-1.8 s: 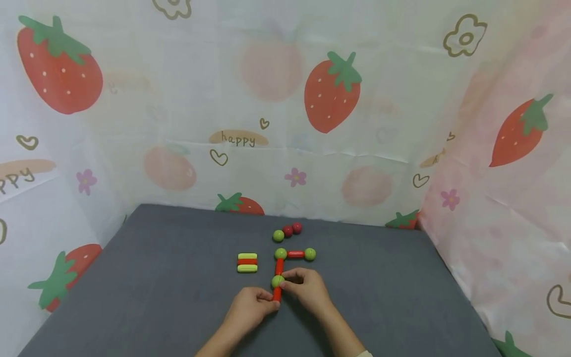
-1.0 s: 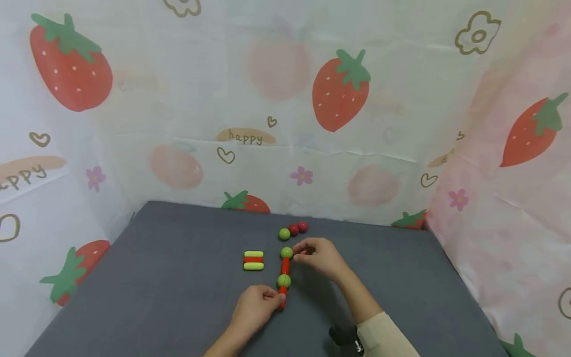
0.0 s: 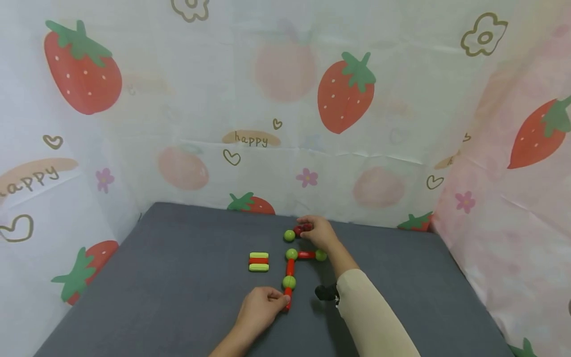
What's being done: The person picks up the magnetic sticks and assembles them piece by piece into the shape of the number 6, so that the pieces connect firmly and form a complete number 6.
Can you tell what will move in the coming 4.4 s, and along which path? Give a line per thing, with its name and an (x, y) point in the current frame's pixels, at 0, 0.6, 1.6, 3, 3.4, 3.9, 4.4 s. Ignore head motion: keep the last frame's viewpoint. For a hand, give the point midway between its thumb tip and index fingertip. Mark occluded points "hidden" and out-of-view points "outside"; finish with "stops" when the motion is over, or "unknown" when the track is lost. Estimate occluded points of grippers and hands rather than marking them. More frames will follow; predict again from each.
red magnetic ball: (299, 231) (298, 232) (306, 237) (301, 296) (298, 307) (294, 312) (293, 311)
right hand: (295, 224) (294, 227) (302, 232) (297, 286) (295, 297) (291, 302) (292, 301)

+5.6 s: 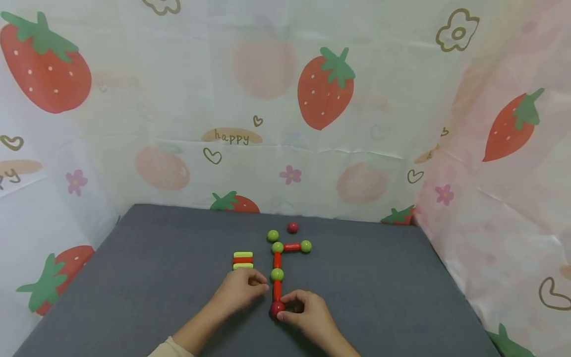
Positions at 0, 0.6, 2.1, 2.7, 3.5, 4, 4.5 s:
yellow-green magnetic stick: (243, 266) (244, 266) (245, 273) (253, 293) (267, 322) (278, 326) (280, 324)
left hand: (266, 279) (243, 260) (243, 268) (249, 285) (263, 311) (270, 317) (274, 317)

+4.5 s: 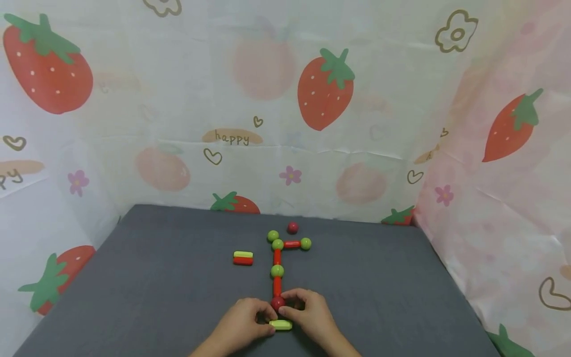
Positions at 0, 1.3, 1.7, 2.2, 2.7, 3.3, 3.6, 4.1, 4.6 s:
yellow-green magnetic stick: (280, 324) (281, 323) (282, 323) (288, 324) (302, 294) (295, 271) (293, 272) stops
left hand: (274, 317) (275, 297) stops
right hand: (276, 295) (282, 310) (282, 313) (286, 312) (300, 285) (294, 264) (291, 264) (291, 265) (287, 246)

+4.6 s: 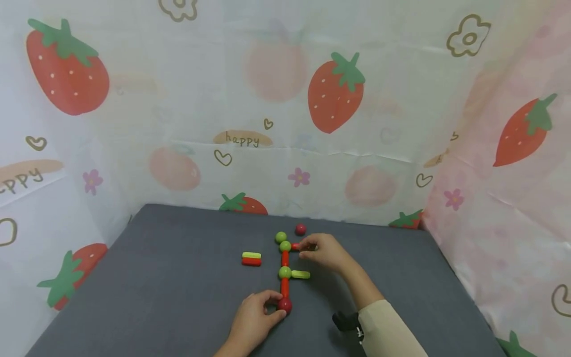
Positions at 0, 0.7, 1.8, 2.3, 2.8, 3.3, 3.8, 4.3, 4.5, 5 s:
yellow-green magnetic stick: (252, 255) (252, 255) (251, 255) (251, 254) (253, 247) (268, 243) (287, 252) (299, 270) (301, 280) (304, 293)
right hand: (294, 247) (263, 233) (253, 249) (252, 249) (254, 242) (268, 238) (286, 247) (297, 265) (300, 273) (301, 285)

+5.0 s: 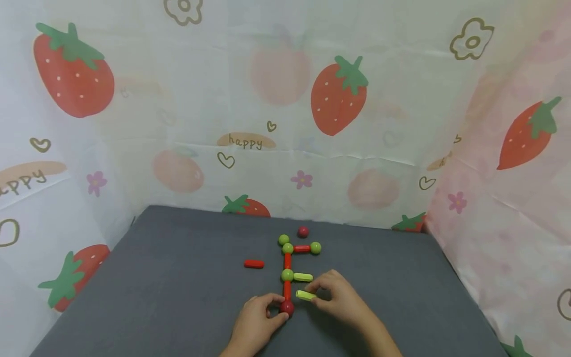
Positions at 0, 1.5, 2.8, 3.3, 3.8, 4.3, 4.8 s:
yellow-green magnetic stick: (307, 297) (305, 310) (304, 310) (305, 310) (304, 311) stops
left hand: (284, 300) (285, 299) (299, 267) stops
right hand: (303, 288) (301, 301) (301, 300) (301, 300) (302, 301) (309, 269) (295, 232)

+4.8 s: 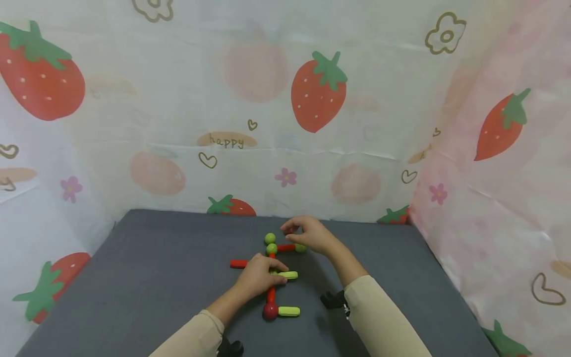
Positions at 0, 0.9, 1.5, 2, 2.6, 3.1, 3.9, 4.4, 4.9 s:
green magnetic ball: (270, 238) (269, 239) (269, 237) (280, 236) (297, 256) (304, 272) (302, 277) stops
left hand: (285, 268) (284, 269) (284, 270) (283, 270) (283, 269) (283, 270) (283, 270) (281, 268) (266, 260)
right hand: (280, 231) (267, 231) (267, 231) (275, 231) (293, 249) (299, 264) (296, 267) stops

